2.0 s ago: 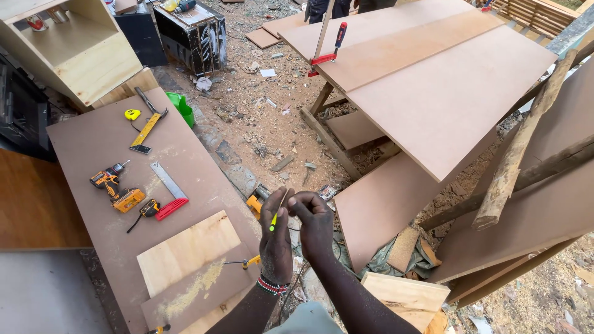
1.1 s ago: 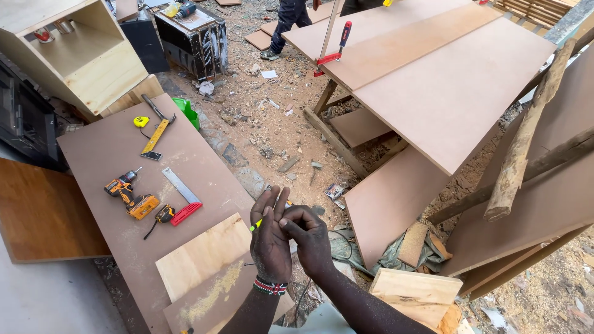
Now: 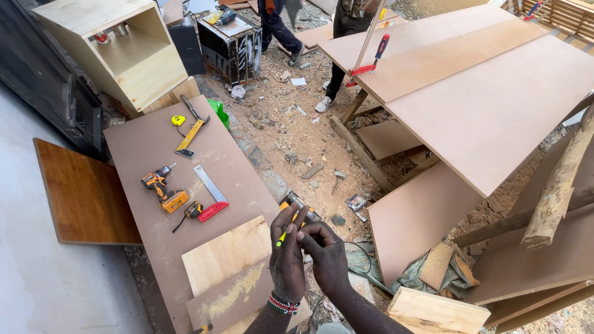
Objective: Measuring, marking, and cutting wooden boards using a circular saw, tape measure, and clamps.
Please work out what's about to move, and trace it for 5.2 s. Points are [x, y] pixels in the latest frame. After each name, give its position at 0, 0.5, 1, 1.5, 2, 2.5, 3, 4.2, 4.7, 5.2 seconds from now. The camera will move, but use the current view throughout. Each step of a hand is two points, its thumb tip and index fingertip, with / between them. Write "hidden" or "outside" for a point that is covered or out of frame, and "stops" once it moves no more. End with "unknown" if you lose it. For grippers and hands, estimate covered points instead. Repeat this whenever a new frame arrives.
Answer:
yellow pencil: [283, 237] [300, 252] [325, 253] [349, 271] [318, 291] [284, 280] [285, 297] outside outside [238, 274]
orange circular saw: [297, 207] [297, 207] [297, 207] [297, 207] [297, 207] [297, 207] [297, 207] [318, 166] [393, 263] [370, 318]
left hand: [290, 228]/[292, 209] [306, 245]/[310, 229] [338, 248]/[339, 238] [364, 267]/[366, 262] [327, 279]/[338, 279] [285, 266]/[295, 262] [277, 281]/[291, 280] outside [280, 326]/[283, 329] [237, 269]/[230, 265]
right hand: [300, 234]/[300, 238] [321, 249]/[315, 247] [351, 267]/[348, 249] [368, 291]/[366, 282] [328, 307]/[320, 304] [337, 234]/[338, 226] [328, 265]/[321, 262] [326, 165]/[320, 162] [392, 266]/[387, 266] [361, 302]/[353, 302]

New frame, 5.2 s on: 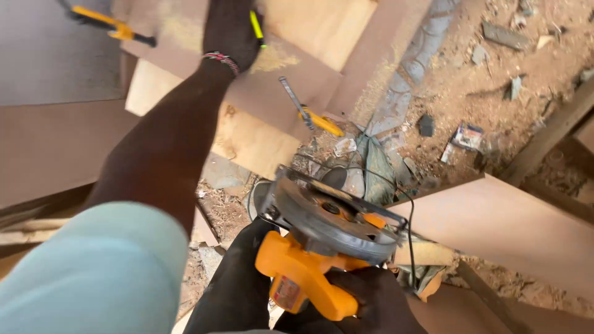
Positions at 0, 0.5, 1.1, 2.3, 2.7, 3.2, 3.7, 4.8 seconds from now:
yellow pencil: [255, 24] [254, 10] outside outside outside outside stops
orange circular saw: [325, 237] [312, 211] [298, 219] [287, 212] [284, 210] [278, 209] [275, 206] [258, 201]
right hand: [329, 304]/[321, 279] [329, 246]/[330, 225] [325, 257]/[330, 236] [333, 246]/[331, 231] [333, 247]/[329, 230] [329, 239]/[327, 229] [316, 233]/[321, 223] [301, 225]/[297, 213]

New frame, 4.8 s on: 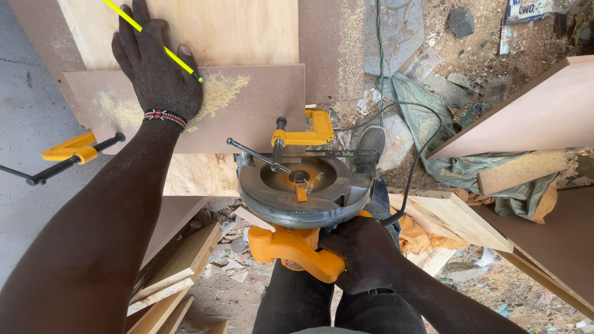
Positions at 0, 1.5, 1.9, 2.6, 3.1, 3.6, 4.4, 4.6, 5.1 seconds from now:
orange circular saw: [302, 206] [269, 205] [256, 205] [235, 204] [220, 206] [205, 207] [197, 206] [196, 207] [189, 207]
left hand: [184, 53]/[169, 32] [185, 53]/[170, 30] [184, 51]/[168, 27] [186, 53]/[169, 26] [185, 53]/[169, 27] [178, 51]/[162, 25] stops
right hand: [327, 265]/[317, 254] [297, 270]/[285, 250] [285, 272]/[274, 250] [262, 275]/[254, 249] [248, 273]/[241, 250] [227, 279]/[220, 250] [221, 276]/[216, 252] [219, 277]/[215, 253] [214, 276]/[208, 251]

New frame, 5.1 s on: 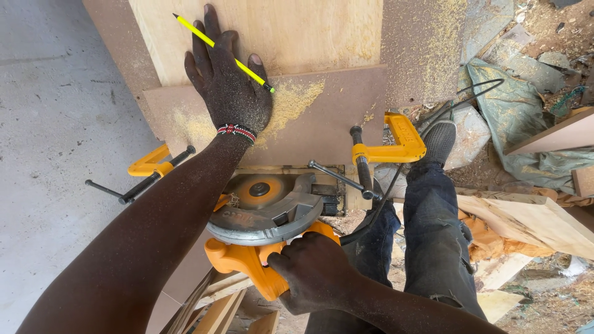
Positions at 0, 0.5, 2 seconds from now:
orange circular saw: [265, 222] [261, 221] [239, 221]
right hand: [292, 293]/[285, 268] [280, 295]/[277, 267] [255, 292]/[254, 269]

